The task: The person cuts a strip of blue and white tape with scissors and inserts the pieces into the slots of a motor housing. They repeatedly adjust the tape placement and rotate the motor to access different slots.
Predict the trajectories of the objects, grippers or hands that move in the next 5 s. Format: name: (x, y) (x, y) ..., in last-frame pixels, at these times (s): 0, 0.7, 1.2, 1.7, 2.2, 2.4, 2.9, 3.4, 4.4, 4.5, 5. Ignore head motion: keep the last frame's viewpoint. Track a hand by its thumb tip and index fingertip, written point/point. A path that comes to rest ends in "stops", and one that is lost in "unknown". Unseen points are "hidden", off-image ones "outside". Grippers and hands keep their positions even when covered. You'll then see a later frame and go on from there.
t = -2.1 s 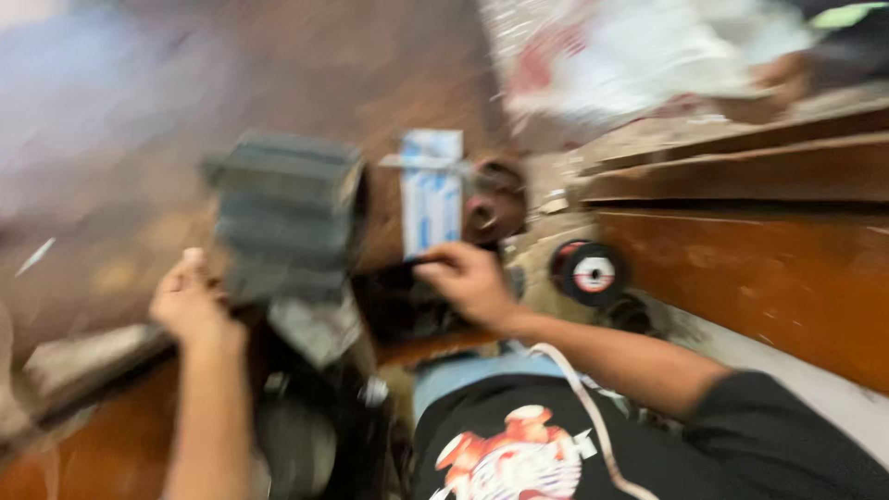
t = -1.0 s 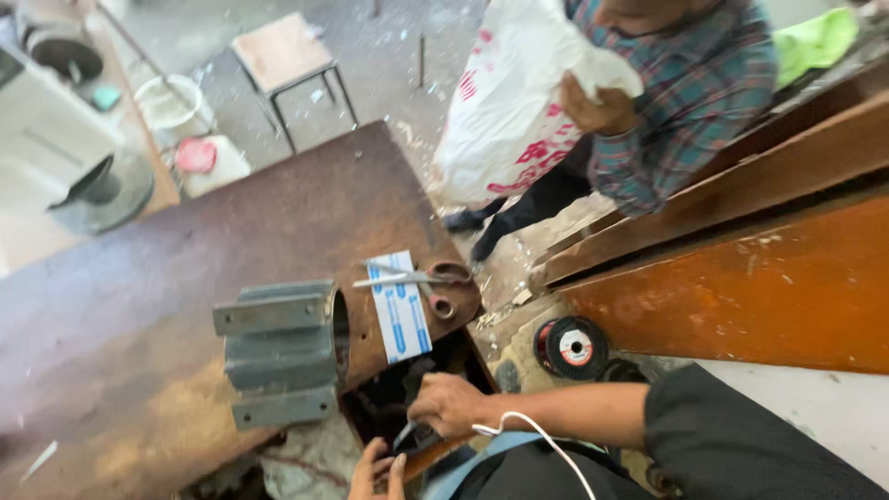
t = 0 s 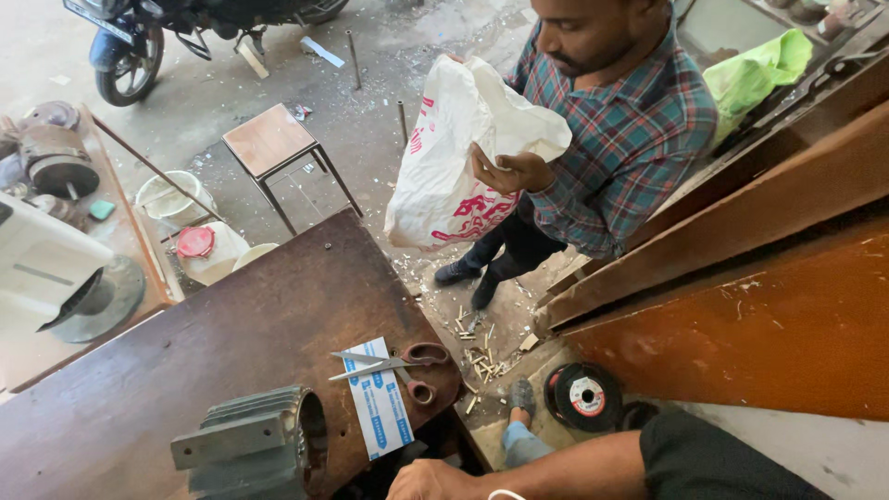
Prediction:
gray finned motor housing: (254, 447) (254, 447) outside (209, 497) (239, 484) (248, 477) (238, 466) (235, 475) (266, 448) (270, 446) (312, 420)
small blue and white strip: hidden (292, 454) (259, 459) (257, 461) (265, 464) (269, 466) (281, 452) (292, 439) hidden hidden hidden
right hand: outside (301, 461)/(305, 452) (267, 466)/(270, 460) (256, 462)/(265, 458) (264, 472)/(263, 465) (270, 483)/(266, 470) (266, 460)/(270, 453) (300, 449)/(308, 444) (309, 443)/(323, 447) (309, 443)/(321, 449) (347, 411)/(340, 418)

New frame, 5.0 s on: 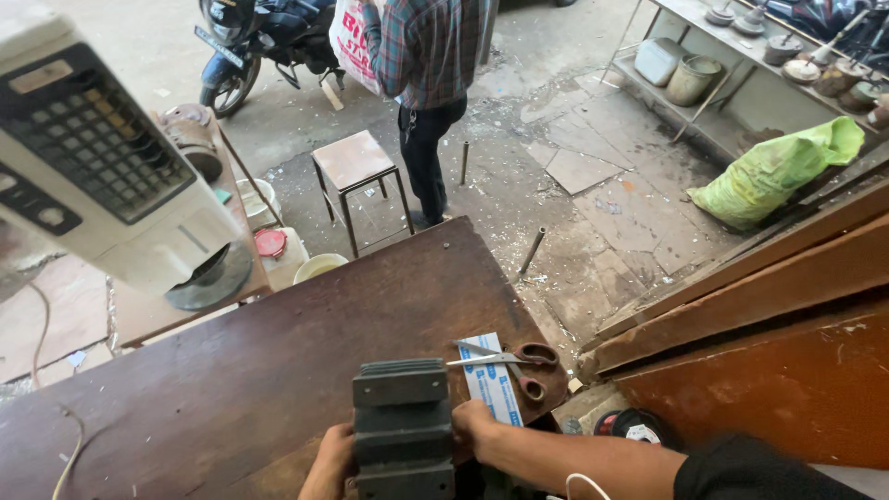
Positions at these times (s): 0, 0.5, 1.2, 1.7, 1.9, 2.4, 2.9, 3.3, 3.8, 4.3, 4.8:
gray finned motor housing: (403, 429) (397, 434) (379, 457) (354, 454) (354, 453) (360, 440) stops
small blue and white strip: hidden hidden hidden hidden hidden hidden outside outside (447, 472) (403, 437) (396, 446)
left hand: (369, 428)/(377, 430) (343, 445)/(356, 446) (339, 438)/(353, 443) (319, 447)/(332, 447) (318, 447)/(331, 446) outside outside outside outside outside outside
right hand: (449, 423)/(442, 428) (430, 415)/(424, 425) (404, 437)/(401, 453) (477, 475)/(474, 473) outside/(519, 499) (500, 484)/(501, 480) outside outside (458, 480)/(459, 477) (409, 443)/(414, 438) (400, 448)/(404, 444)

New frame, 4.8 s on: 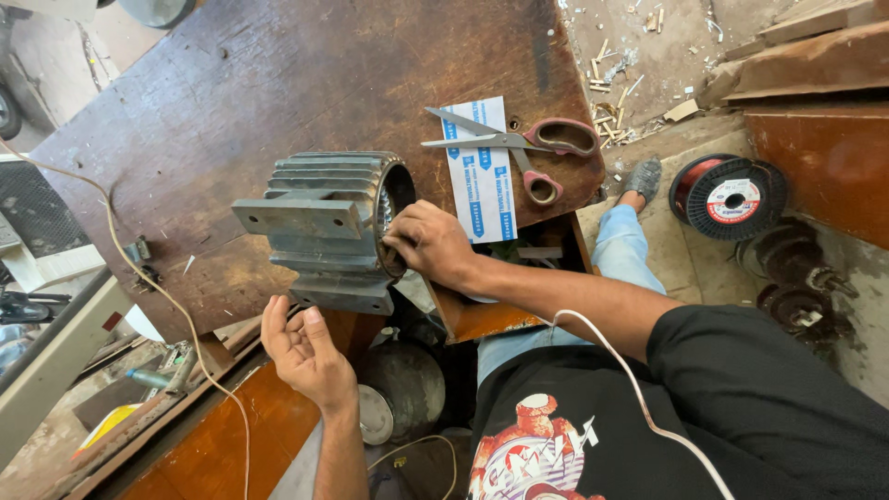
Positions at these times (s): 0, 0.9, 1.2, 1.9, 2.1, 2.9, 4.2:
left hand: (310, 314)/(284, 300) (299, 215)/(312, 224) (297, 217)/(310, 224) (305, 223)/(316, 226) (306, 223)/(318, 224) (337, 331)/(339, 330) (439, 348)/(431, 331)
right hand: (387, 242)/(394, 237) (415, 237)/(419, 231) (413, 236)/(414, 228) (431, 256)/(428, 245) (493, 306)/(488, 298) (510, 246)/(501, 226) (456, 338)/(454, 327)

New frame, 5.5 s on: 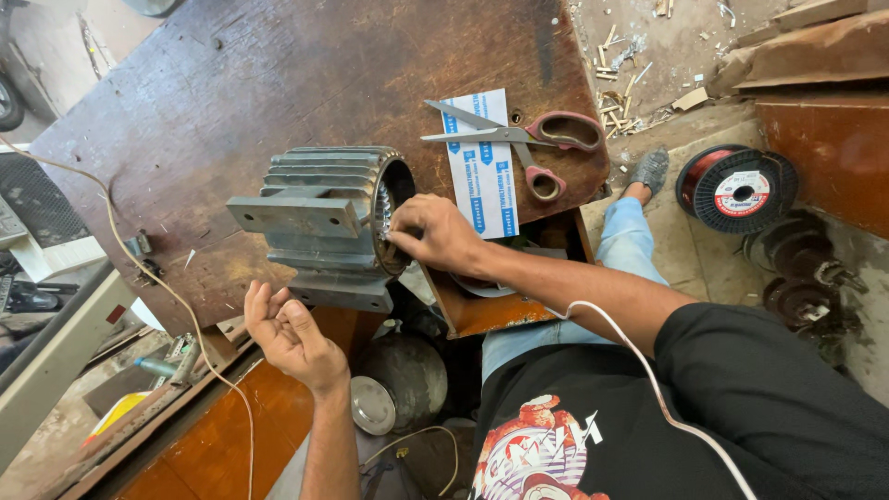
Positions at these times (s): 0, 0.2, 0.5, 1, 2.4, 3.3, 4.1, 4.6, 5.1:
gray finned motor housing: (329, 226) (329, 226) (329, 226) (335, 225) (316, 235) (318, 232) (333, 231) (335, 228) (348, 225)
small blue and white strip: (388, 236) (388, 238) (387, 237) (390, 230) (414, 226) (407, 233) (391, 237) (386, 240) hidden
left hand: (290, 307)/(266, 288) (290, 304)/(268, 285) (288, 290)/(265, 270) (297, 252)/(264, 234) (300, 232)/(309, 230) (305, 229)/(317, 229) (300, 224)/(312, 224) (305, 215)/(317, 218) (250, 164)/(310, 176)
right hand: (390, 237)/(397, 237) (395, 238)/(399, 241) (394, 247)/(396, 240) (395, 238)/(400, 234) (426, 242)/(426, 232) (410, 235)/(409, 226) (400, 242)/(400, 233) (392, 240)/(395, 230) (378, 155)/(356, 202)

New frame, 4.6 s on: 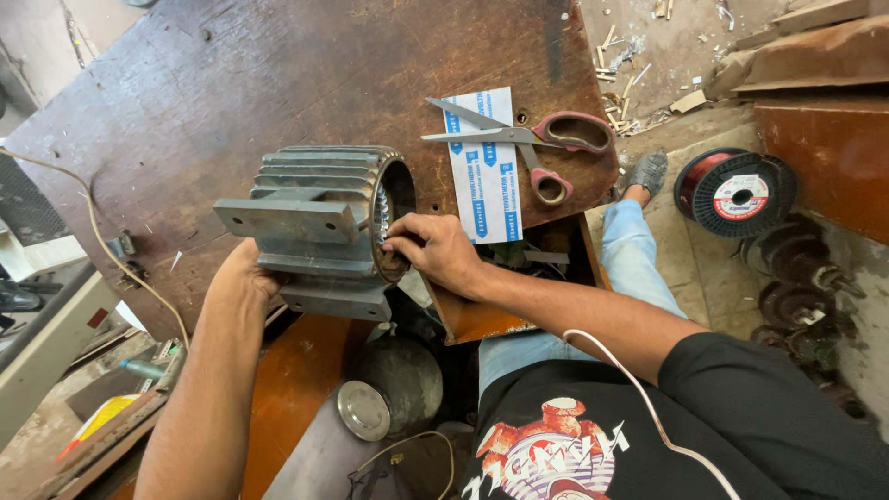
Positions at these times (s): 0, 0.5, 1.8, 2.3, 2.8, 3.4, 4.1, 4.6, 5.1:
gray finned motor housing: (324, 231) (336, 231) (316, 210) (316, 210) (316, 210) (316, 210) (316, 210) (324, 208) (328, 199)
small blue and white strip: hidden hidden hidden (495, 265) (504, 335) (403, 202) (379, 186) (390, 192) (392, 186)
left hand: (293, 217)/(305, 220) (237, 162)/(301, 175) (249, 312)/(259, 263) (466, 311)/(455, 301) (499, 344)/(496, 336) (351, 333)/(343, 321) (316, 322)/(307, 307) (276, 268)/(275, 257) (275, 191)/(302, 197)
right hand: (387, 244)/(389, 233) (375, 155)/(349, 204) (497, 254)/(498, 237) (512, 247)/(505, 242) (512, 331)/(510, 325) (408, 219)/(413, 210) (386, 194)/(393, 191) (396, 206)/(392, 198) (397, 201)/(393, 192)

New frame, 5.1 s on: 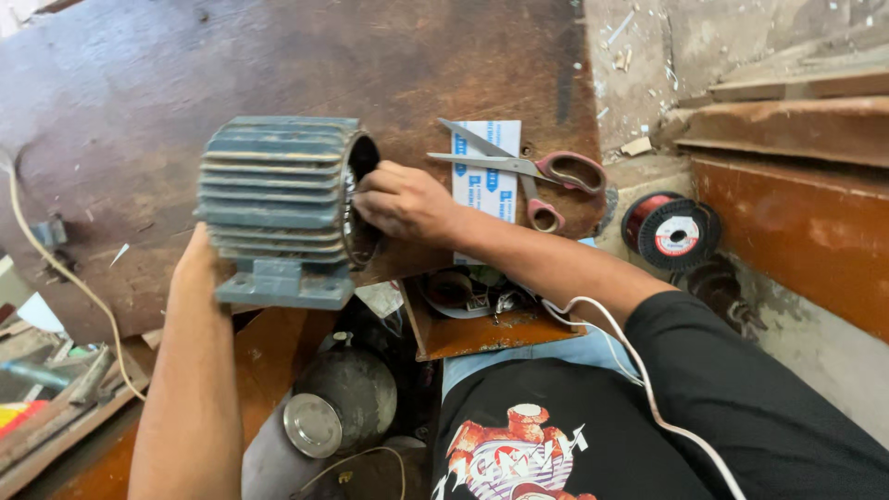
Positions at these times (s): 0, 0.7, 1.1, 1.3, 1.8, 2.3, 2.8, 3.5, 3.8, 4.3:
gray finned motor housing: (286, 207) (258, 214) (258, 209) (261, 206) (263, 201) (288, 212) stops
small blue and white strip: hidden hidden hidden hidden hidden hidden hidden (462, 329) (450, 340) (431, 330)
left hand: (229, 195)/(256, 204) (218, 195)/(238, 197) (235, 165)/(251, 169) (242, 160)/(256, 163) (246, 160)/(258, 161) (248, 263)/(249, 259) (408, 362)/(401, 352) (446, 327)/(443, 316) (441, 339)/(444, 331) (425, 345)/(422, 335)
right hand: (360, 213)/(357, 205) (378, 201)/(361, 185) (367, 206)/(359, 192) (370, 202)/(360, 186) (485, 303)/(482, 298) (466, 286)/(474, 279) (474, 281)/(470, 274) (463, 325)/(454, 317) (458, 342)/(449, 331) (443, 343)/(438, 333)

